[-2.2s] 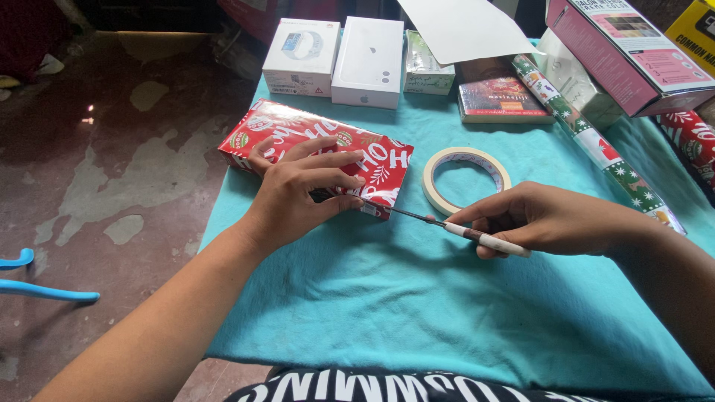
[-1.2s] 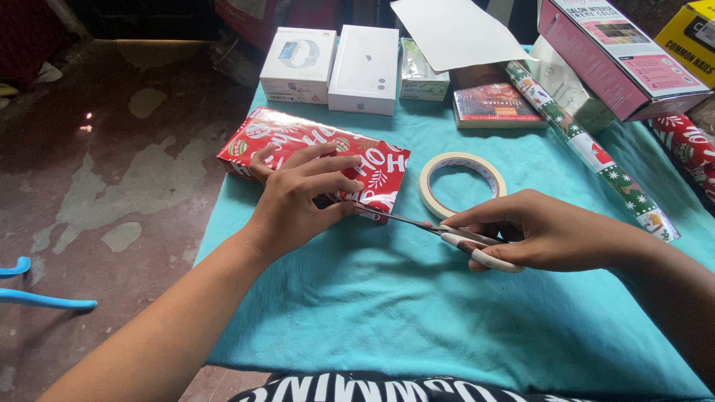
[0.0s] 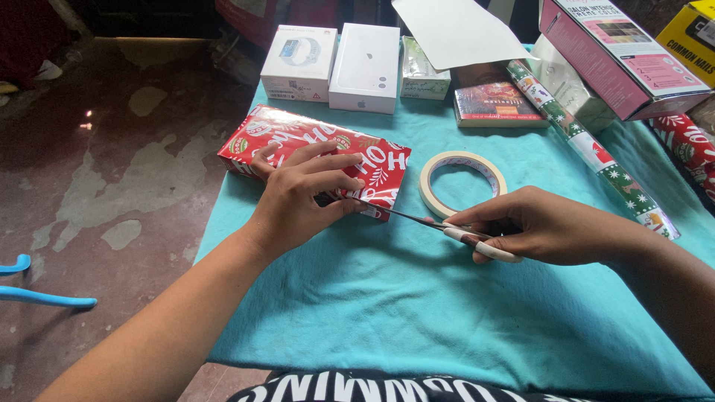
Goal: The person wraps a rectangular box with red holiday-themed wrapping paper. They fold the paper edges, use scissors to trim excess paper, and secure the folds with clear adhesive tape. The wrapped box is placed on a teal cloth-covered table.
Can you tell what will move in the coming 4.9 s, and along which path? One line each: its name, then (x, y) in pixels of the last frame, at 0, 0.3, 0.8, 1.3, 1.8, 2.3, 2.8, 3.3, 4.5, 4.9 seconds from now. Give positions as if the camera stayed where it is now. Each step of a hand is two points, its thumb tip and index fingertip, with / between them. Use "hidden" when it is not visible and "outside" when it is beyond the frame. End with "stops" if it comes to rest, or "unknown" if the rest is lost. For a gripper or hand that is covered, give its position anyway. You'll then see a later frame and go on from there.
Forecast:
box wrapped in red holiday paper: (314, 157) (314, 158) (314, 159) (314, 158) (313, 158) (318, 159) (319, 148) (314, 138) stops
white-handled scissors: (445, 229) (444, 228) (443, 228) (478, 223) (494, 223) (499, 222) (517, 209) (496, 189) (480, 171) (481, 172)
left hand: (358, 208)/(356, 196) (358, 209)/(356, 196) (358, 210)/(356, 196) (353, 209)/(356, 195) (333, 211)/(343, 156) (306, 188)/(310, 141) (323, 113)/(331, 92) (363, 143)/(363, 120) (366, 144)/(364, 130) (366, 145)/(365, 133)
right hand: (470, 260)/(442, 223) (472, 253)/(442, 220) (470, 252)/(443, 221) (511, 244)/(481, 219) (523, 248)/(498, 221) (524, 246)/(495, 218) (546, 245)/(508, 220) (532, 218)/(489, 189) (521, 193)/(487, 166) (524, 194)/(491, 167)

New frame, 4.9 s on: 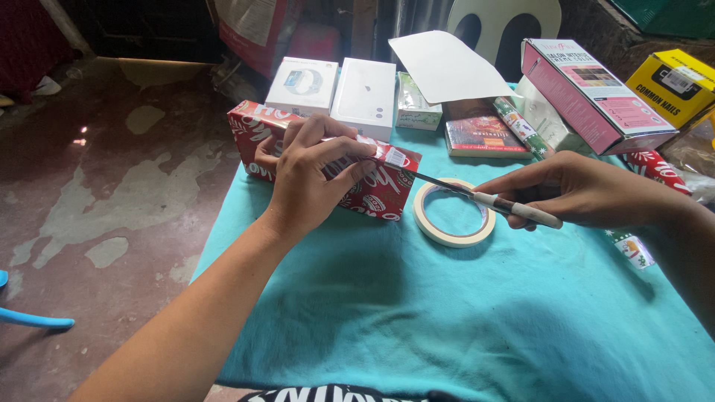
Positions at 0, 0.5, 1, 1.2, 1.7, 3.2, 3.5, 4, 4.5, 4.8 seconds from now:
box wrapped in red holiday paper: (323, 160) (323, 159) (322, 159) (323, 158) (322, 156) (301, 223) (308, 218) (315, 211) (316, 208) (320, 207)
white-handled scissors: (474, 195) (473, 197) (474, 196) (475, 195) (474, 196) (538, 227) stops
left hand: (370, 167)/(369, 157) (370, 167)/(369, 156) (370, 167)/(369, 154) (369, 165)/(368, 154) (369, 166)/(369, 153) (343, 184)/(334, 190) (358, 183)/(364, 179) (309, 262)/(332, 209) (300, 263)/(324, 177) (284, 239)/(302, 165)
right hand: (512, 217)/(482, 192) (507, 218)/(478, 194) (511, 216)/(481, 192) (514, 215)/(484, 192) (513, 216)/(482, 192) (537, 217)/(531, 198) (444, 226)/(429, 207) (401, 232)/(386, 184) (407, 226)/(377, 186) (403, 211)/(368, 179)

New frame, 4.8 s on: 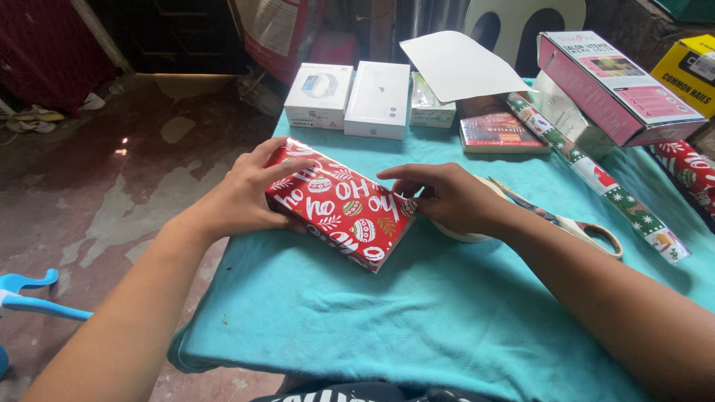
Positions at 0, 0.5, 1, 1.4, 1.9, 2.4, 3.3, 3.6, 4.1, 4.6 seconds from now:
box wrapped in red holiday paper: (333, 203) (334, 182) (345, 136) (329, 136) (345, 128) (344, 131) (338, 137) (340, 139) stops
left hand: (298, 235)/(315, 163) (295, 202)/(298, 152) (283, 151)/(325, 153) (271, 137)/(298, 107) (329, 134)/(306, 100) (327, 146)/(308, 117) (270, 143)/(315, 129) (295, 148)/(318, 137) (315, 151)/(324, 134) (322, 143)/(329, 131)
right hand: (415, 206)/(379, 175) (405, 188)/(381, 149) (421, 126)/(395, 117) (389, 108)/(368, 115) (388, 119)/(375, 125) (363, 119)/(365, 125) (381, 123)/(383, 136) (385, 125)/(382, 137) (387, 125)/(384, 137) (382, 122)/(377, 129)

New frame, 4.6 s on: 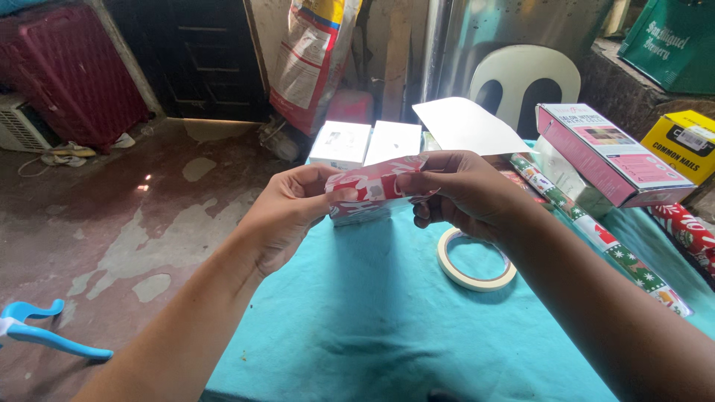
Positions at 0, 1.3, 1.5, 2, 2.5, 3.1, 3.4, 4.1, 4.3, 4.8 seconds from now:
box wrapped in red holiday paper: (369, 190) (368, 184) (368, 183) (371, 180) (372, 177) (367, 180) (372, 177) (375, 167) (373, 170) (354, 221)
left hand: (350, 193)/(355, 183) (347, 151)/(356, 138) (346, 148)/(355, 140) (341, 141)/(356, 141) (313, 135)/(339, 126) (319, 148)/(331, 133) (339, 180)/(340, 130) (358, 181)/(354, 129) (370, 188)/(365, 123) (356, 255)/(387, 240)
right hand: (403, 178)/(397, 183) (431, 157)/(414, 134) (426, 158)/(429, 136) (412, 154)/(399, 156) (438, 155)/(414, 157) (442, 129)/(427, 95) (406, 182)/(403, 135) (418, 178)/(418, 137) (411, 188)/(419, 125) (482, 218)/(475, 189)

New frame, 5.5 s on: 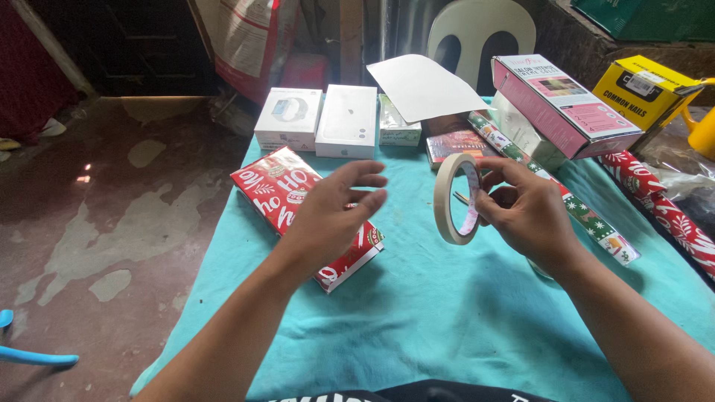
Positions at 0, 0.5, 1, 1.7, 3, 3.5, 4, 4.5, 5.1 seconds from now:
white-handled scissors: (465, 201) (465, 201) (465, 201) (465, 201) (481, 158) (470, 149) (460, 151) (437, 160) (404, 158)
roll of masking tape: (458, 199) (432, 192) (428, 200) (428, 195) (426, 188) (427, 187) (423, 191) (410, 193) (403, 196)
cut strip of tape: hidden hidden hidden hidden hidden hidden hidden (356, 149) (377, 159)
left hand: (383, 192)/(380, 167) (416, 199)/(407, 165) (403, 182)/(401, 179) (375, 165)/(380, 162) (382, 145)/(378, 135) (378, 141)/(380, 135) (374, 140)/(377, 134) (345, 136)/(344, 132) (347, 153)/(357, 147)
right hand: (474, 197)/(472, 168) (451, 200)/(446, 178) (445, 212)/(439, 195) (493, 214)/(496, 196) (519, 178)/(491, 151) (507, 157)/(472, 138) (498, 161)/(464, 145) (459, 178)/(434, 159) (453, 183)/(436, 161)

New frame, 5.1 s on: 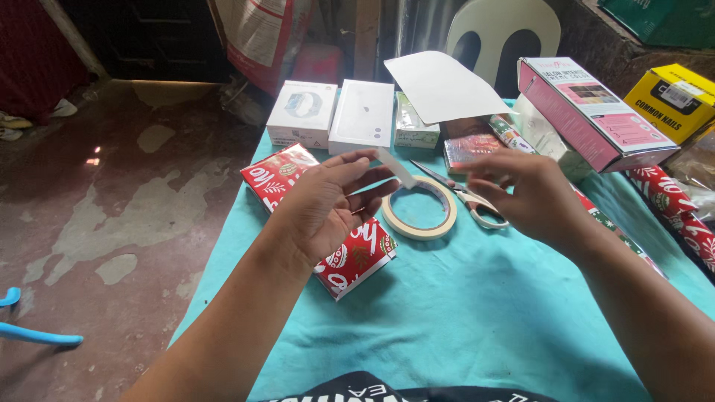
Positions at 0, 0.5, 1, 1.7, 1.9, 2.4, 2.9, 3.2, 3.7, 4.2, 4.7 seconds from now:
cut strip of tape: (395, 169) (411, 197) (421, 201) (421, 200) (426, 195) (419, 194) (422, 198) (422, 200) (402, 207) (411, 213) (413, 200)
left hand: (364, 162)/(374, 154) (372, 184)/(388, 187) (391, 197)/(403, 204) (395, 191)/(386, 180) (399, 189)/(387, 179) (410, 189)/(392, 175) (413, 195)/(396, 175) (414, 196)/(397, 175) (380, 202)/(361, 183) (398, 208)/(377, 188) (400, 201)/(382, 185)
right hand: (473, 196)/(456, 172) (432, 209)/(426, 203) (438, 207)/(437, 204) (438, 200)/(425, 197) (439, 197)/(420, 191) (434, 192)/(420, 192) (433, 195)/(424, 196) (435, 196)/(424, 196) (436, 203)/(416, 189) (434, 208)/(424, 202) (439, 199)/(432, 195)

